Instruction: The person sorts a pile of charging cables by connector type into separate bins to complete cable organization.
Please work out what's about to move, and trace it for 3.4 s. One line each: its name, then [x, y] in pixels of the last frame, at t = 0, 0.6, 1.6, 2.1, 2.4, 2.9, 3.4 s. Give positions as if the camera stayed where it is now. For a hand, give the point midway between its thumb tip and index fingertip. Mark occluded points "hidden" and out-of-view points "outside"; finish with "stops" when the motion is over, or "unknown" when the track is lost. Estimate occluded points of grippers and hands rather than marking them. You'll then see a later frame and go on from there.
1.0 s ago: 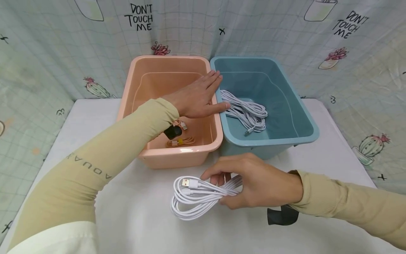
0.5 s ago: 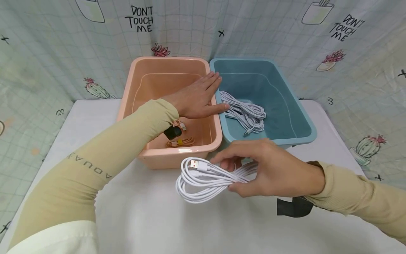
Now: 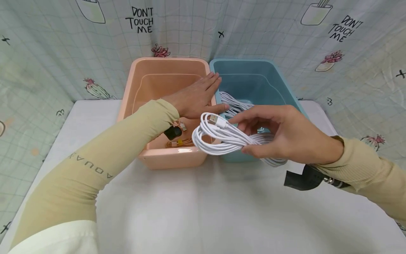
coiled white USB cable: [236, 139] [250, 106] [256, 78] [254, 76] [250, 76] [247, 76] [246, 75]
right hand: [237, 138] [250, 103] [254, 75] [249, 71] [246, 73] [243, 72] [242, 73]

